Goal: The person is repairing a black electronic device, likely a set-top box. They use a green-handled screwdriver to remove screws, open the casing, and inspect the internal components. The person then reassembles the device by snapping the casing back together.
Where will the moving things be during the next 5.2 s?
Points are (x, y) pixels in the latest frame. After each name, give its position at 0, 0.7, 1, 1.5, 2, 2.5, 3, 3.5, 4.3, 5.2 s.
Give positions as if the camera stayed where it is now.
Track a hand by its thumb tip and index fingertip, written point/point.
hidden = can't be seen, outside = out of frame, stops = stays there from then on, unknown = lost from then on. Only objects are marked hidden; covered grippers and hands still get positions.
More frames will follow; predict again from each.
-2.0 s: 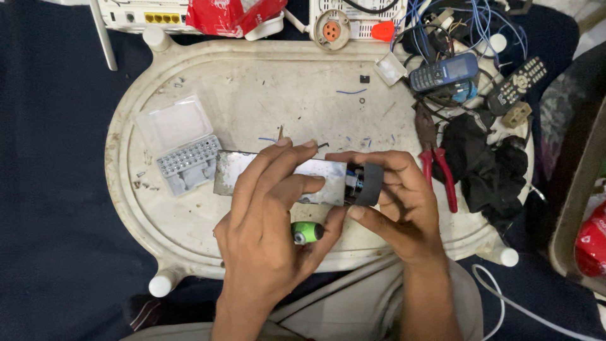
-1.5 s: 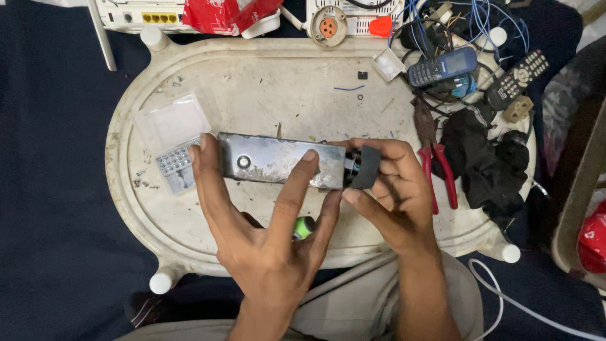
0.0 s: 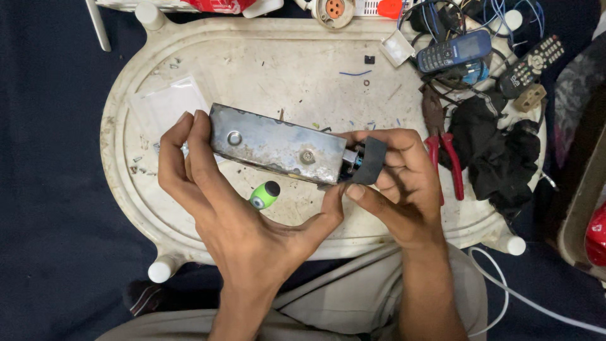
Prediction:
black metal-cased set-top box: (292, 149) (293, 145) (292, 148) (284, 150) (288, 142) (296, 147) (294, 145) (295, 146) (303, 145) (303, 145)
green-handled screwdriver: (264, 195) (265, 191) (286, 207) (276, 217) (274, 209) (251, 213) (252, 211) (246, 209) (254, 209) (257, 207)
left hand: (335, 184)/(200, 122) (338, 180)/(190, 118) (339, 180)/(242, 130) (331, 183)/(241, 129) (340, 188)/(257, 117) (314, 186)/(279, 130) (315, 183)/(277, 128) (318, 187)/(269, 128) (322, 189)/(275, 128) (324, 187)/(273, 127)
right hand: (352, 189)/(367, 139) (354, 192)/(371, 139) (353, 195)/(370, 143) (347, 199)/(365, 147) (351, 193)/(365, 139) (345, 188)/(361, 133) (349, 187)/(356, 132) (349, 184)/(358, 134) (360, 175)/(371, 128) (359, 181)/(365, 132)

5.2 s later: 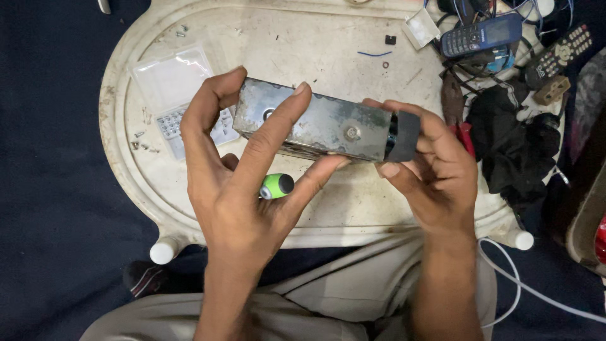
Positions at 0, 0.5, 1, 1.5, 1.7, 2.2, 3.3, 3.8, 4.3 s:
black metal-cased set-top box: (325, 122) (327, 121) (327, 126) (325, 127) (323, 128) (323, 129) (337, 130) (345, 140) (346, 151)
green-handled screwdriver: (275, 187) (270, 181) (266, 186) (251, 183) (244, 182) (235, 177) (256, 177) (240, 185) (263, 215)
left hand: (347, 168)/(299, 97) (345, 166)/(296, 92) (342, 170)/(296, 100) (332, 169)/(284, 100) (324, 169)/(278, 100) (318, 169)/(270, 102) (336, 162)/(280, 100) (327, 170)/(285, 114) (320, 216)/(314, 158)
right hand: (381, 164)/(390, 112) (397, 165)/(403, 115) (390, 169)/(394, 116) (396, 172)/(403, 118) (404, 173)/(410, 119) (415, 176)/(419, 118) (406, 164)/(439, 117) (407, 161)/(445, 110) (405, 170)/(439, 136)

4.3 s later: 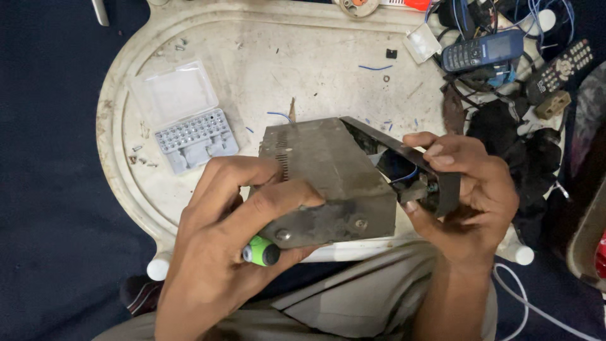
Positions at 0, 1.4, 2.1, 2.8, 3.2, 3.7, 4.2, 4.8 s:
black metal-cased set-top box: (346, 182) (336, 188) (334, 188) (329, 185) (328, 185) (342, 196) (328, 179) (309, 179)
green-handled screwdriver: (259, 252) (247, 260) (241, 249) (238, 244) (236, 243) (263, 246) (336, 291) (235, 237)
left hand: (318, 248)/(312, 193) (296, 270)/(309, 211) (299, 248)/(303, 196) (305, 247)/(307, 187) (302, 248)/(307, 188) (324, 232)/(312, 155) (349, 256)/(379, 182) (302, 193)/(265, 140)
right hand: (406, 199)/(441, 167) (386, 240)/(411, 203) (382, 237)/(405, 190) (376, 232)/(399, 182) (379, 241)/(389, 185) (373, 236)/(404, 172) (360, 226)/(396, 162) (349, 226)/(350, 166)

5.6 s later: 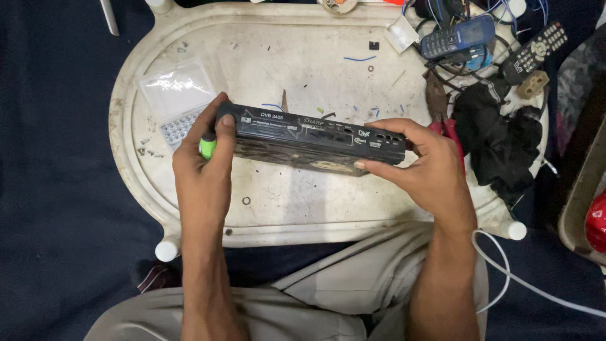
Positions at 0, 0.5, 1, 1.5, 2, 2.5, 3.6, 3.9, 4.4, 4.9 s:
black metal-cased set-top box: (309, 139) (300, 147) (303, 168) (302, 159) (299, 158) (349, 158) (354, 144) (351, 142) (336, 148) (333, 146)
green-handled screwdriver: (207, 147) (351, 186) (323, 195) (334, 186) (299, 187) (274, 186) (318, 197) (324, 189) (317, 196) (315, 196)
left hand: (229, 119)/(224, 99) (346, 170)/(361, 134) (349, 189)/(350, 146) (332, 190)/(352, 145) (330, 177)/(320, 135) (331, 185)/(309, 132) (356, 187)/(366, 154) (376, 180)/(361, 146) (369, 173)/(347, 153) (373, 165)/(347, 145)
right hand: (360, 165)/(371, 127) (359, 172)/(367, 133) (360, 184)/(386, 130) (368, 183)/(402, 114) (365, 185)/(372, 131) (384, 180)/(401, 128) (416, 167)/(421, 118) (410, 163)/(414, 124) (387, 174)/(398, 131) (380, 171)/(393, 140)

